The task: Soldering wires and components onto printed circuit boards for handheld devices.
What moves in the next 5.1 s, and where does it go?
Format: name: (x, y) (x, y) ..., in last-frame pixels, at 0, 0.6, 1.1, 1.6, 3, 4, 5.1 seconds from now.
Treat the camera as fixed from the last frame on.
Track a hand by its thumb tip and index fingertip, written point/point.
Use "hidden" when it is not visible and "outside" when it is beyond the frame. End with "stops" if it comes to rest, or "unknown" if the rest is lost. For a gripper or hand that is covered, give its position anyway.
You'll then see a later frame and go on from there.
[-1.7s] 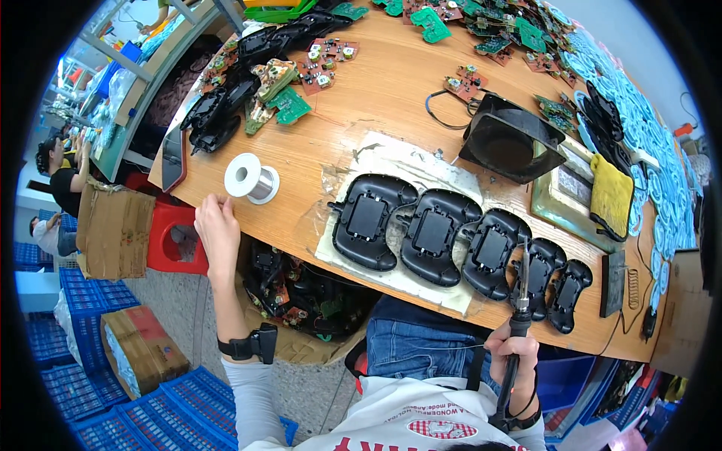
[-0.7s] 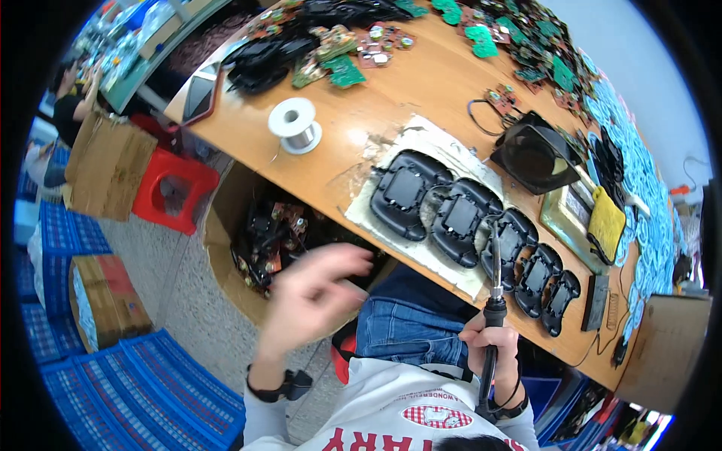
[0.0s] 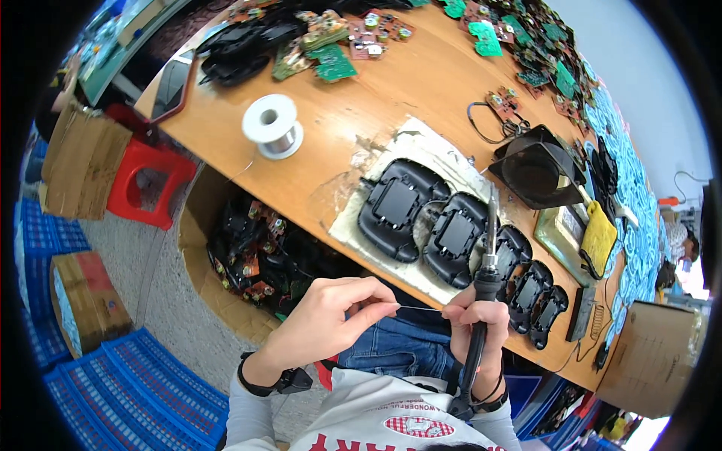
black soldering iron: (487, 282) (479, 254) (450, 247) (437, 248) (432, 244) (444, 276) (491, 286)
thin solder wire strand: (415, 307) (370, 195) (367, 192) (371, 192) (370, 192) (364, 236) (371, 222)
left hand: (392, 311)/(390, 307) (341, 205)/(337, 205) (344, 196)/(340, 198) (348, 197)/(343, 199) (347, 197)/(344, 199) (345, 242)/(337, 239) (353, 231)/(348, 225)
right hand: (437, 308)/(460, 311) (460, 328)/(460, 277) (443, 270)/(466, 251) (432, 262)/(450, 252) (431, 262)/(449, 248) (449, 284)/(459, 279) (499, 296)/(508, 287)

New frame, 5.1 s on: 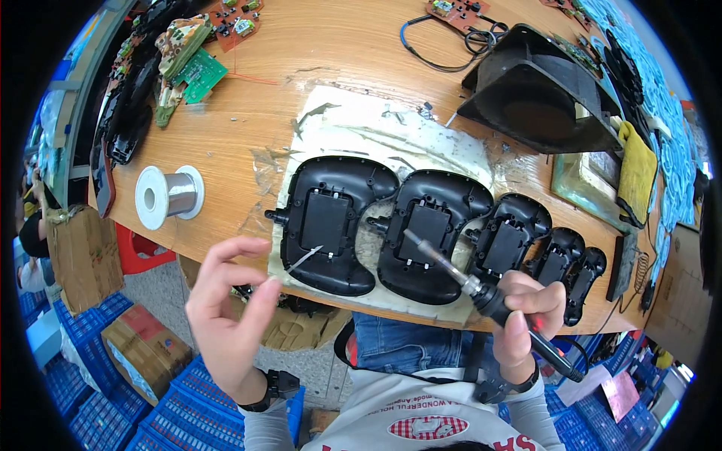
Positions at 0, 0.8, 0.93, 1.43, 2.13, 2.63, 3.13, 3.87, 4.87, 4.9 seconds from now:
black soldering iron: (490, 301) (485, 276) (485, 277) (483, 273) (496, 315) (493, 317) (492, 316) (547, 296) (541, 287) (541, 287)
thin solder wire strand: (301, 260) (358, 232) (368, 227) (402, 210) (408, 271) (408, 272) (409, 271) (497, 226) (494, 220) (494, 220)
right hand: (500, 316)/(514, 300) (487, 288)/(506, 280) (485, 287)/(504, 281) (484, 288)/(503, 279) (503, 327)/(514, 316) (500, 328)/(511, 317) (500, 328)/(509, 319) (550, 307)/(563, 299) (542, 299)/(556, 293) (541, 299)/(556, 293)

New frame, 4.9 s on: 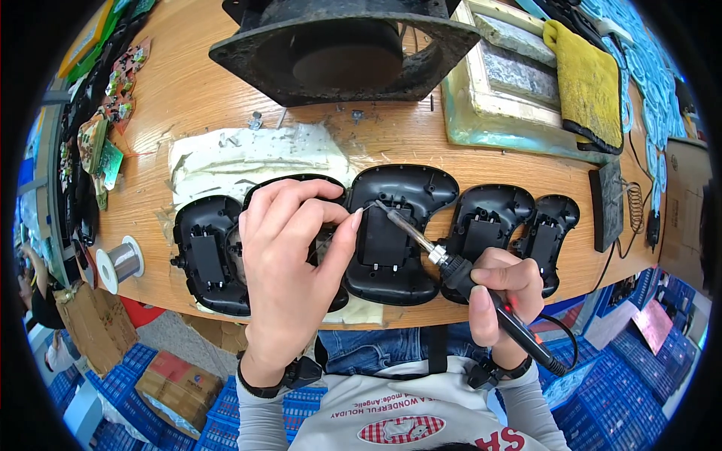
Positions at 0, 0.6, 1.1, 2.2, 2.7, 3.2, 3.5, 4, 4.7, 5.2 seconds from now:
black soldering iron: (457, 273) (485, 312) (473, 317) (474, 315) (472, 316) (481, 319) (542, 302) (527, 291) (531, 299) (533, 305)
thin solder wire strand: (369, 206) (373, 266) (379, 275) (380, 274) (380, 276) (373, 273) (422, 284) (454, 224) (451, 223) (453, 239)
left hand: (347, 222)/(339, 221) (346, 280)/(346, 272) (354, 287)/(354, 279) (355, 287)/(355, 279) (356, 287)/(356, 278) (348, 288)/(351, 279) (392, 299)/(388, 290) (424, 243)/(428, 232) (421, 238)/(425, 227) (426, 257)/(433, 249)
right hand: (462, 287)/(481, 277) (490, 328)/(506, 310) (482, 330)/(494, 315) (483, 328)/(496, 314) (481, 328)/(493, 313) (491, 332)/(504, 317) (558, 316)/(560, 302) (531, 304)/(543, 291) unknown

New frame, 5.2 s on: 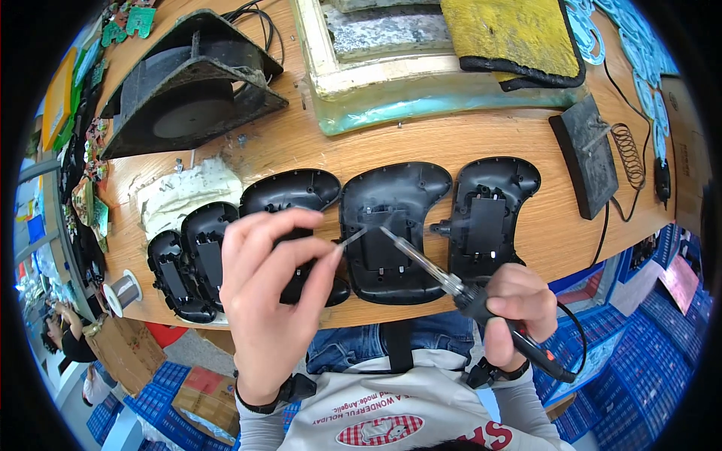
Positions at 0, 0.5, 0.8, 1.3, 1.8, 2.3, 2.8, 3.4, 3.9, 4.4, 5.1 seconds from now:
black soldering iron: (474, 302) (489, 320) (484, 318) (482, 317) (485, 325) (548, 278) (534, 268) (532, 268) (552, 300) (546, 309) (545, 310)
thin solder wire strand: (353, 237) (386, 276) (386, 275) (386, 276) (379, 273) (460, 213) (461, 201) (462, 201) (471, 250) (478, 259) (481, 262)
left hand: (327, 259)/(324, 252) (357, 292)/(356, 285) (357, 291)/(357, 282) (357, 291)/(358, 282) (349, 286)/(350, 278) (432, 232)/(434, 222) (433, 218)/(434, 208) (434, 218)/(437, 207) (446, 264)/(450, 256) (458, 273)/(462, 263) (460, 270)/(465, 266)
right hand: (478, 319)/(495, 299) (499, 329)/(510, 317) (494, 326)/(505, 317) (494, 325)/(505, 315) (495, 340)/(506, 325) (563, 288)/(570, 279) (542, 277)/(553, 271) (540, 276)/(551, 272) (560, 315)/(570, 301) (556, 317)/(563, 308) (554, 318)/(561, 310)

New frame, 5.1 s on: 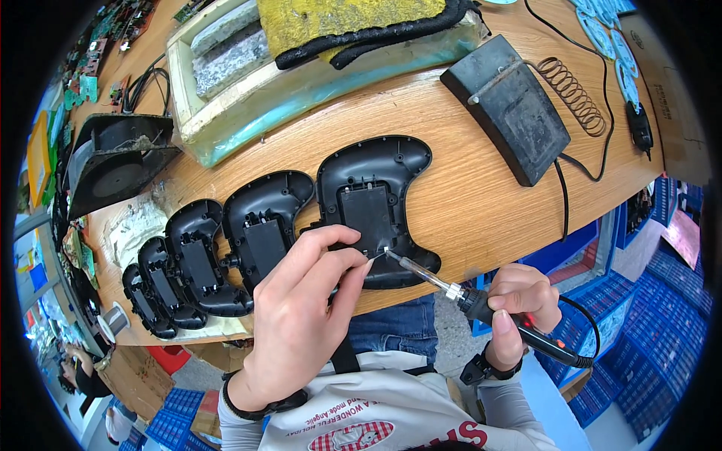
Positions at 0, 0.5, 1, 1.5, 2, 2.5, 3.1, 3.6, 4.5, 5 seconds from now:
black soldering iron: (475, 304) (527, 291) (502, 275) (448, 310) (431, 275) (365, 304) (177, 322) (173, 313) (184, 341) (140, 317)
thin solder wire strand: (378, 256) (204, 323) hidden hidden hidden hidden hidden hidden hidden hidden
reddish-brown circuit board with wires: (78, 222) (78, 222) (78, 222) (78, 222) (78, 222) (83, 208) (98, 331) (160, 326) (182, 357) (141, 357)
left hand: (355, 268)/(356, 263) (200, 331)/(196, 322) (85, 321)/(88, 314) (139, 363)/(139, 352) (81, 295)/(66, 285) (94, 213)/(93, 202) (83, 324)/(88, 330) (152, 317)/(162, 324) (168, 338)/(164, 321) (125, 335)/(127, 330)
right hand: (488, 313)/(499, 302) (554, 306)/(554, 294) (533, 298)/(535, 287) (481, 329)/(495, 315) (464, 296)/(474, 267) (388, 369)/(365, 311) (204, 348)/(181, 356) (204, 333)/(168, 333) (213, 361)/(185, 362) (164, 343)/(141, 338)

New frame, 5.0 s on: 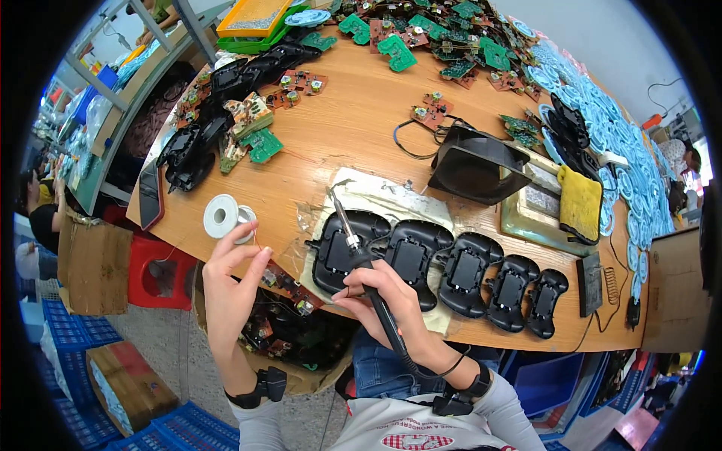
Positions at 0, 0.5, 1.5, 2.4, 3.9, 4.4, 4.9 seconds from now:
black soldering iron: (362, 262) (362, 239) (416, 265) (415, 301) (400, 313) (396, 310) (392, 309)
reddish-brown circuit board with wires: (291, 291) (300, 252) (266, 223) (295, 237) (301, 239) stops
left hand: (263, 251)/(265, 249) (331, 292)/(329, 272) (290, 270)/(296, 262) (318, 281)/(320, 272) (329, 284)/(332, 275) stops
right hand: (345, 301)/(347, 277) (336, 276)/(346, 249) (388, 294)/(397, 273) (404, 330)/(403, 317) (404, 330)/(415, 313) (400, 328)/(410, 313) (400, 327)/(406, 315)

